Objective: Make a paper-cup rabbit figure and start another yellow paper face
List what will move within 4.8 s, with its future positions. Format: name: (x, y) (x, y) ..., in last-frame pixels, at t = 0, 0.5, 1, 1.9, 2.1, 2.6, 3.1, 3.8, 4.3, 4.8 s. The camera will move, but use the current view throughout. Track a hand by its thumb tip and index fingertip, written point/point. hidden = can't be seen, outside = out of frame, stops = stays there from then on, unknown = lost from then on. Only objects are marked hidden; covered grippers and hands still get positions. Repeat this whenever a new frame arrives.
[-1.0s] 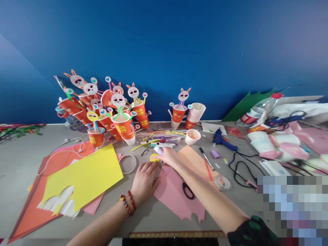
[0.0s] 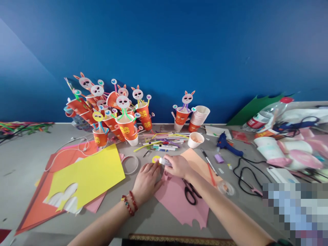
glue stick: (166, 162) (175, 154) (195, 189) (237, 189) (216, 186) (195, 185) (194, 188) (210, 142) stops
purple glue stick cap: (219, 159) (219, 159) (219, 159) (219, 167) (195, 168) (189, 177) (185, 180) (213, 138) stops
left hand: (163, 179)/(162, 166) (161, 178)/(163, 166) (169, 180)/(174, 176) (219, 168)/(221, 165) (201, 172)/(201, 166) (192, 183)/(194, 172) (187, 186)/(193, 173) (160, 193)/(166, 193) (154, 171)/(159, 163) (164, 178)/(166, 168)
right hand: (166, 166)/(164, 162) (172, 157)/(171, 156) (186, 188)/(187, 190) (219, 185)/(219, 191) (202, 182)/(207, 191) (187, 186)/(187, 187) (186, 190)/(182, 187) (204, 143)/(207, 148) (211, 150)/(213, 147) (195, 188)/(193, 186)

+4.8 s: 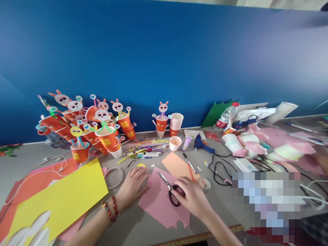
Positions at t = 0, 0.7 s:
left hand: (148, 184)/(150, 175) (131, 154)/(132, 155)

